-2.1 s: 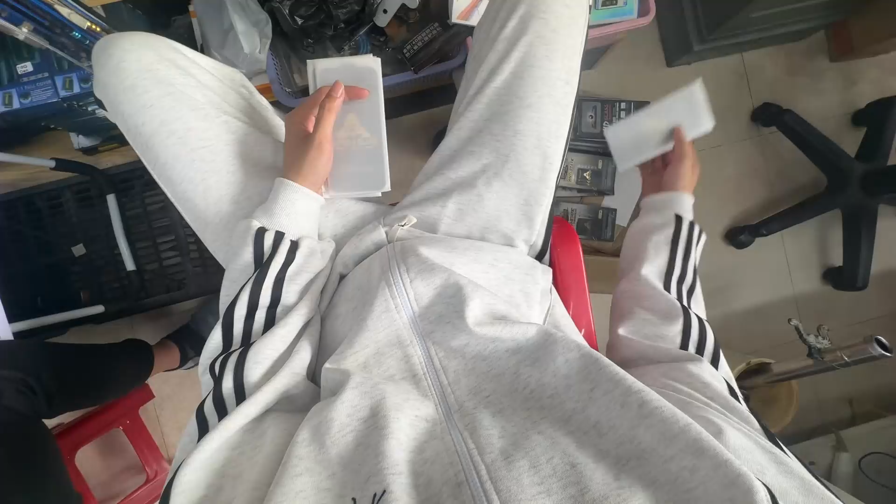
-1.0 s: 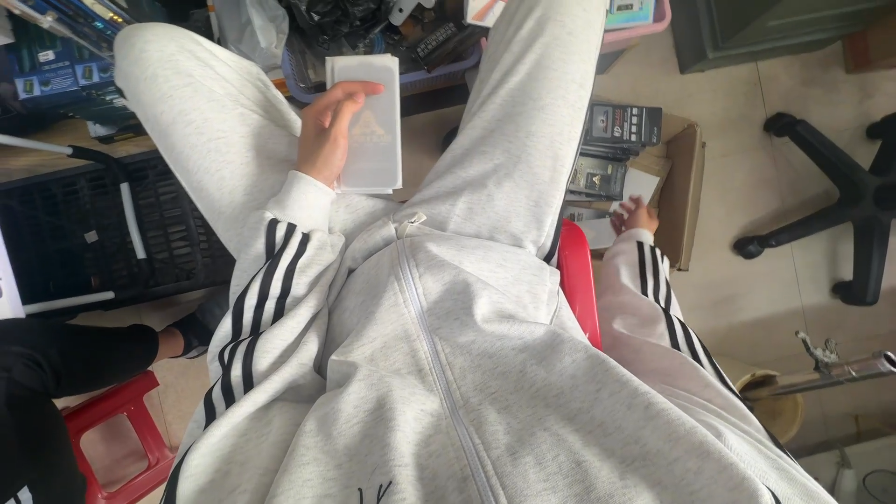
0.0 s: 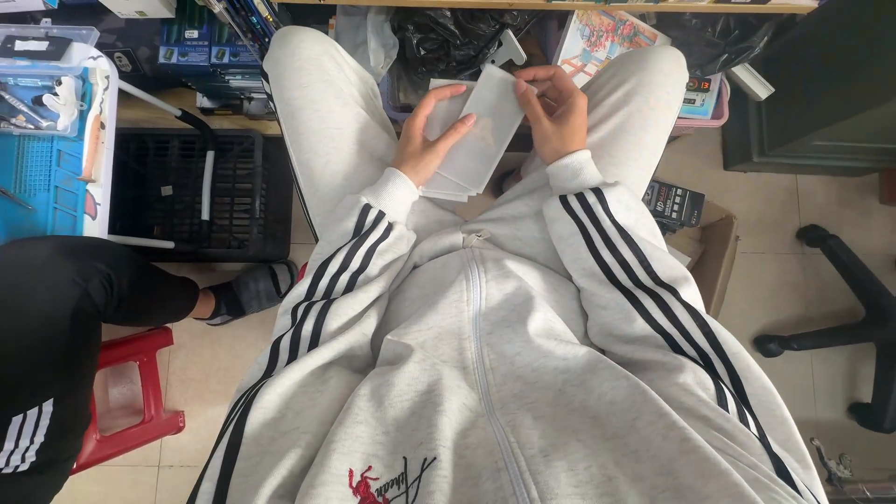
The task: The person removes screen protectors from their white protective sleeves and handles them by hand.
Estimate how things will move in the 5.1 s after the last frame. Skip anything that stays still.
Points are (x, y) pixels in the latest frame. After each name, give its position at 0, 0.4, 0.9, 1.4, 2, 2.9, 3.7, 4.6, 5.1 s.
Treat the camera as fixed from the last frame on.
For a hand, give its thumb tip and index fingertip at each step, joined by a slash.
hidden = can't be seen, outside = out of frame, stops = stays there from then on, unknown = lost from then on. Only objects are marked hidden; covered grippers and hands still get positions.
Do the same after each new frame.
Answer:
stack of white sleeves: (442, 146) (446, 154) (449, 163) (451, 174) (457, 174) (463, 173) (458, 175) (450, 156) (454, 168)
white protective sleeve: (480, 129) (477, 132) (483, 141) (487, 143) (479, 130) (478, 128) (475, 130) (461, 117) (470, 125)
black screen protector with gold logo: hidden hidden hidden (522, 96) (518, 75) (521, 77) (513, 86) (485, 61) (504, 72)
left hand: (472, 117)/(466, 92) (483, 136)/(471, 111) (489, 145)/(486, 124) (490, 147)/(496, 141) (482, 132)/(485, 135) (481, 130)/(484, 138) (480, 128)/(480, 143) (460, 107)/(465, 123) (472, 120)/(474, 135)
right hand: (518, 81)/(518, 81) (519, 80)/(513, 87) (514, 88)/(515, 102) (542, 71)/(541, 89) (531, 74)/(529, 87) (552, 65)/(539, 70) (534, 69)/(569, 28) (480, 124)/(458, 97) (549, 61)/(554, 23)

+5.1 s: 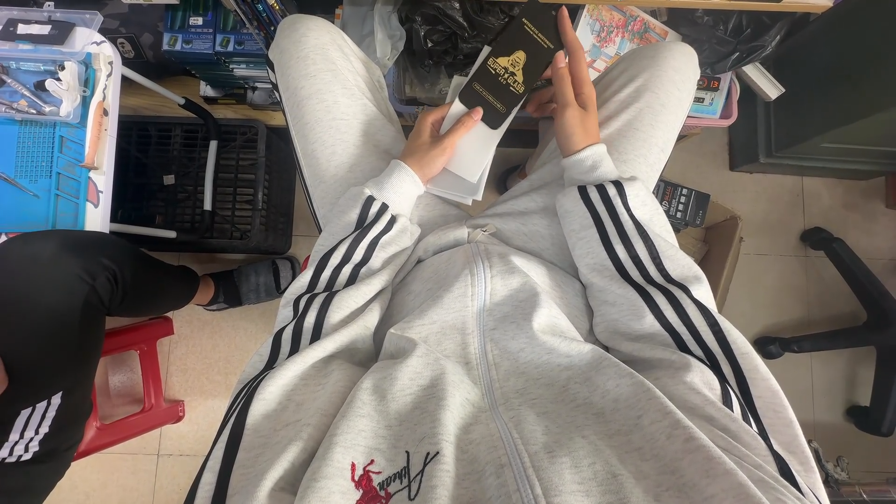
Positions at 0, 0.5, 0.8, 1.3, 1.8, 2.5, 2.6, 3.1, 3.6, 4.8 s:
black screen protector with gold logo: (514, 64) (506, 59) (515, 66) (522, 75) (520, 70) (508, 62) (503, 57) (514, 68) (499, 54) (497, 52)
left hand: (480, 112)/(482, 127) (474, 106)/(477, 120) (481, 113)/(477, 132) (486, 119)/(489, 131) (483, 115)/(480, 134) (476, 109)/(477, 124) (474, 105)/(474, 121) (480, 114)/(476, 133) (470, 101)/(476, 110) (468, 99)/(472, 111)
right hand: (560, 53)/(566, 14) (485, 124)/(465, 93) (516, 82)/(492, 64) (526, 74)/(526, 28) (498, 104)/(469, 98) (504, 98)/(493, 59) (488, 120)/(468, 86) (556, 54)/(551, 17) (501, 102)/(489, 64) (499, 103)/(483, 68)

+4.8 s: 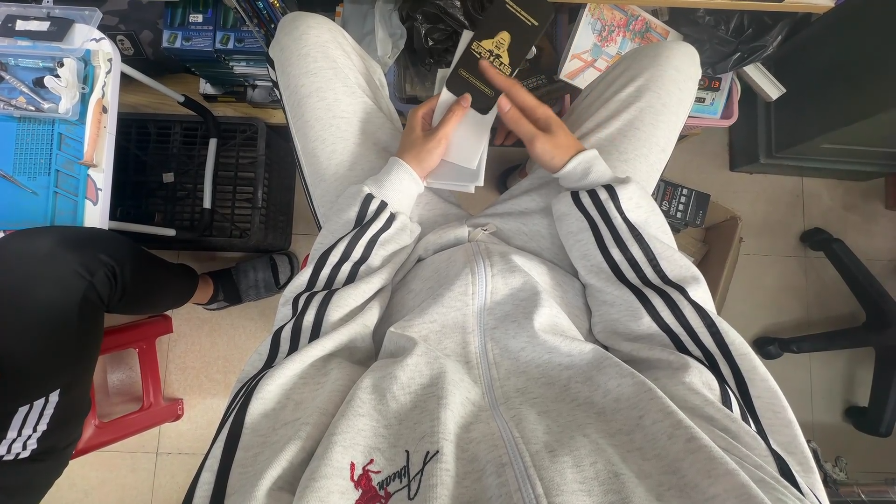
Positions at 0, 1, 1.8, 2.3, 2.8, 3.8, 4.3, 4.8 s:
stack of white sleeves: (456, 148) (460, 157) (465, 164) (460, 154) (458, 152) (462, 158) stops
white protective sleeve: (468, 109) (476, 118) (484, 122) (471, 114) (469, 111) (476, 117) (476, 119) (483, 122)
black screen protector with gold logo: (497, 50) (515, 66) (525, 75) (509, 58) (502, 54) (512, 63) (515, 67) (524, 74)
left hand: (468, 97)/(472, 110) (479, 111)/(485, 120) (483, 116)/(489, 125) (476, 103)/(473, 122) (471, 100)/(476, 112) (478, 107)/(481, 121) (480, 111)/(486, 118) (483, 114)/(487, 125)
right hand: (499, 102)/(483, 66) (496, 104)/(489, 57) (545, 61)/(555, 12) (501, 104)/(477, 80) (501, 98)/(492, 55) (565, 49)/(561, 14) (499, 105)/(486, 66) (529, 71)/(505, 49)

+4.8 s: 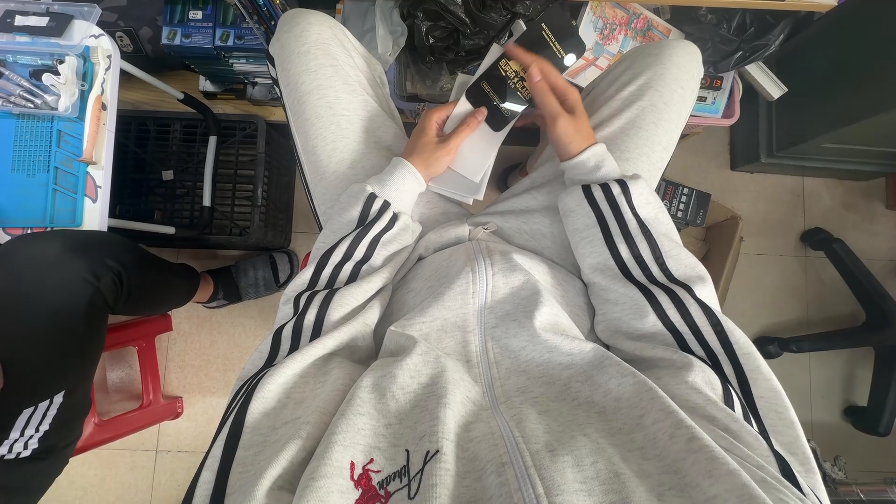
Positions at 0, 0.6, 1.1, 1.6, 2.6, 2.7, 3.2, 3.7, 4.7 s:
stack of white sleeves: (465, 162) (461, 155) (463, 158) (460, 151) (445, 126) (442, 120) (464, 149) (463, 148) (458, 136)
white protective sleeve: (484, 120) (475, 113) (478, 116) (471, 110) (435, 78) (429, 74) (474, 107) (470, 135) (471, 144)
black screen protector with gold logo: (525, 71) (513, 60) (517, 64) (506, 55) (448, 16) (434, 11) (514, 54) (493, 84) (541, 35)
left hand: (484, 112)/(488, 123) (479, 105)/(482, 114) (480, 108)/(480, 124) (476, 102)/(481, 109) (433, 74)/(442, 82) (422, 69)/(432, 76) (478, 103)/(484, 110) (471, 91)/(484, 106) (480, 104)/(483, 123)
right hand: (531, 69)/(507, 47) (498, 103)/(487, 62) (539, 62)/(526, 33) (517, 81)/(517, 33) (545, 58)/(573, 9) (542, 60)/(556, 16) (529, 75)/(537, 79) (508, 96)/(515, 100) (553, 59)/(564, 68)

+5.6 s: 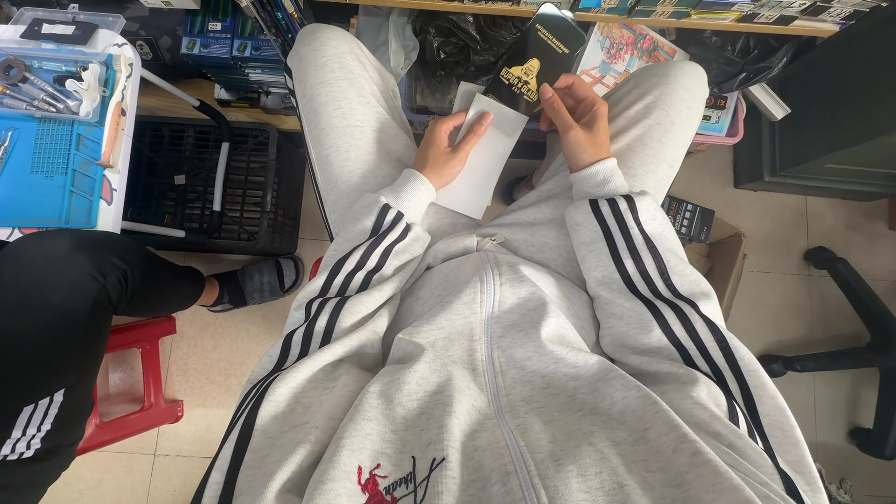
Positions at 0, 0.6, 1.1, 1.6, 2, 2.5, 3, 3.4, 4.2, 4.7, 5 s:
stack of white sleeves: (469, 148) (471, 151) (472, 154) (469, 150) (470, 149) (471, 170) (475, 165) (474, 161) (474, 160) (477, 155) (475, 149)
white protective sleeve: (482, 157) (483, 159) (483, 162) (480, 157) (484, 156) (512, 115) (517, 96) (522, 88) (526, 85) (532, 80) (551, 70)
black screen protector with gold logo: (526, 74) (514, 93) (513, 105) (501, 106) hidden hidden hidden hidden hidden hidden hidden
left hand: (490, 116)/(488, 139) (495, 122)/(485, 148) (496, 124)/(490, 148) (493, 119)/(498, 133) (493, 118)/(501, 130) stops
right hand: (543, 89)/(550, 91) (541, 93)/(555, 72) (536, 90)/(534, 69) (514, 111)/(503, 105) (509, 123)/(506, 116) (533, 96)/(530, 99) (528, 100)/(523, 95) (519, 107)/(513, 105) (518, 107)/(516, 113) (513, 112)/(515, 119) (532, 98)/(531, 94)

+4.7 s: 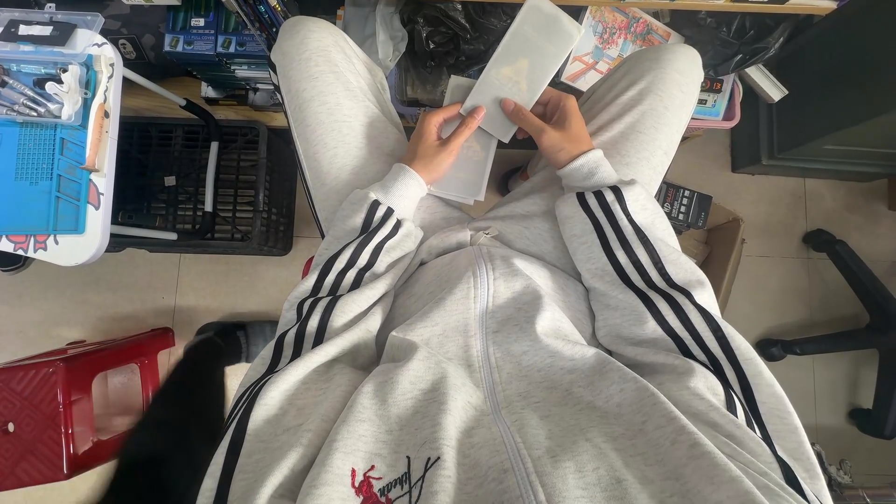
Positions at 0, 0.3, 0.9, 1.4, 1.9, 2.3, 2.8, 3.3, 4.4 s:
stack of white sleeves: (468, 148) (466, 142) (460, 136) (465, 136) (464, 138) (458, 136) (455, 134) (452, 149) (453, 172)
white protective sleeve: (522, 70) (541, 59) (798, 161) (636, 306) (628, 293) hidden hidden hidden hidden
white sleeved screen protector: hidden (467, 140) (461, 134) (466, 134) (464, 136) (460, 134) (469, 141) (473, 127) (485, 136)
left hand: (484, 110)/(491, 117) (474, 104)/(492, 117) (459, 116)/(475, 110) (464, 115)/(481, 113) (463, 116)/(481, 113) (464, 114)/(477, 109) (480, 123)/(478, 102) (486, 124)/(487, 114) (494, 138)/(493, 130)
right hand: (503, 103)/(506, 110) (522, 88)/(521, 84) (771, 171)/(772, 158) (631, 302)/(624, 306) (651, 283)/(646, 282) (717, 83)/(714, 83) (499, 102)/(501, 93) (511, 86)/(511, 78) (521, 79)/(519, 95)

